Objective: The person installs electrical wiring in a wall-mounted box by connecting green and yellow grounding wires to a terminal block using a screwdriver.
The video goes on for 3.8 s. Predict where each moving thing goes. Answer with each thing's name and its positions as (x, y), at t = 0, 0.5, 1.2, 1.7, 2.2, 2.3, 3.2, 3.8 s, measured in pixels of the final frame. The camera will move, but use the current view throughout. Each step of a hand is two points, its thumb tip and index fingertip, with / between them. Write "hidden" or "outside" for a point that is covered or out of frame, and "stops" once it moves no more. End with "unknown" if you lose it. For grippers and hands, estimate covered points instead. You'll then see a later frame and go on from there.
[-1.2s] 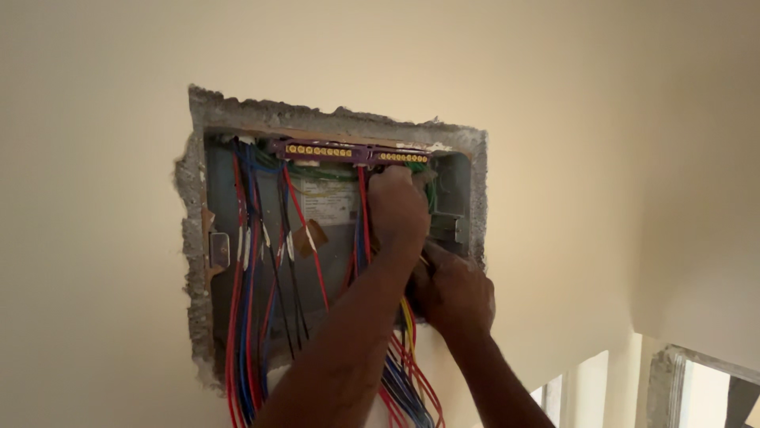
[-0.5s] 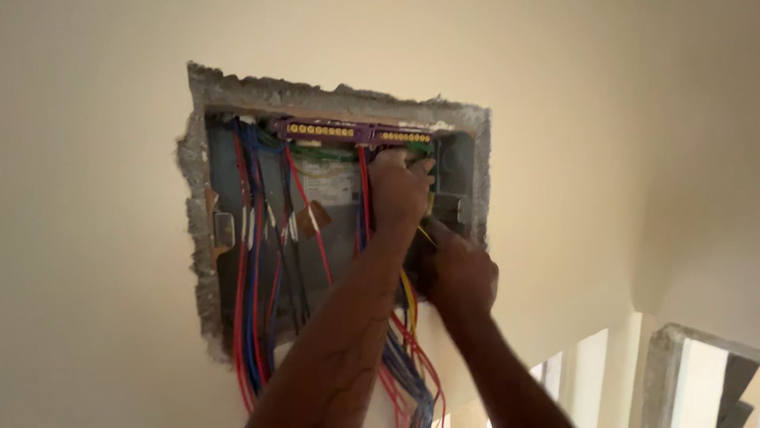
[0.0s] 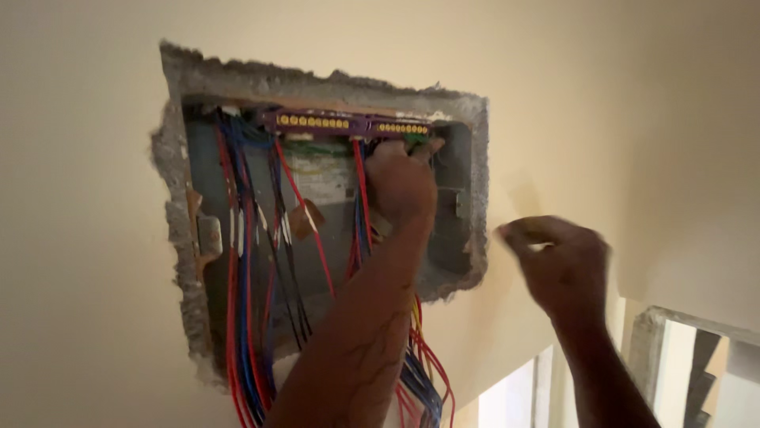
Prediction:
yellow screwdriver: (540, 246) (454, 146) (441, 139) (448, 166) (455, 183) (460, 187) (470, 177) (465, 155)
green and yellow grounding wire bundle: (418, 149) (422, 151) (403, 152) (420, 168) (414, 170) (411, 168) (413, 159) (411, 155)
left hand: (437, 139)/(412, 158) (410, 151)/(401, 138) (386, 188)/(392, 187) (425, 188)/(402, 186) (421, 226)/(421, 214) (413, 218)/(410, 190) (419, 186)/(413, 194) (415, 177)/(419, 183)
right hand: (490, 228)/(496, 222) (425, 162)/(456, 159) (401, 153)/(437, 167) (423, 186)/(430, 179) (468, 183)/(433, 171) (457, 175)/(447, 165) (449, 181)/(441, 166) (416, 137)/(448, 139)

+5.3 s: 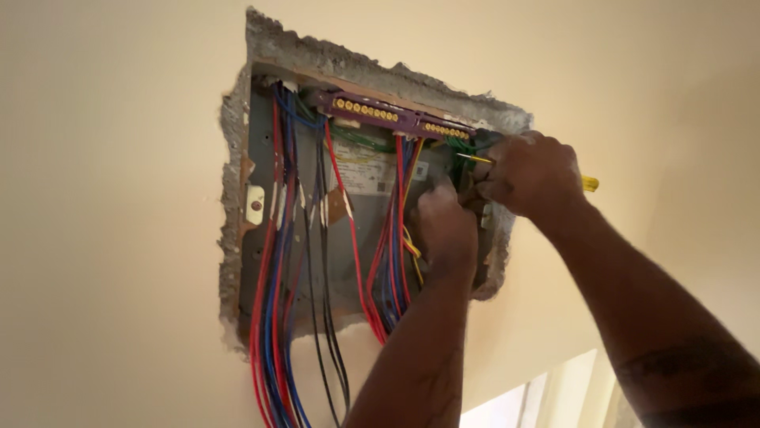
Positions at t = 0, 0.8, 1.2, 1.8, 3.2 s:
yellow screwdriver: (522, 169) (513, 182) (485, 172) (513, 166) (367, 236)
green and yellow grounding wire bundle: (463, 176) (461, 161) (454, 153) (445, 159) (459, 182)
thin bunch of black and red wires: (327, 209) (327, 209) (327, 209) (327, 209) (333, 240)
left hand: (451, 207)/(448, 195) (458, 187)/(459, 193) (454, 180)/(456, 183) (449, 210)/(452, 210) (285, 244)/(247, 240)
right hand: (480, 189)/(504, 171) (489, 170)/(484, 162) (485, 165)/(481, 139) (471, 162)/(477, 152) (326, 238)/(304, 246)

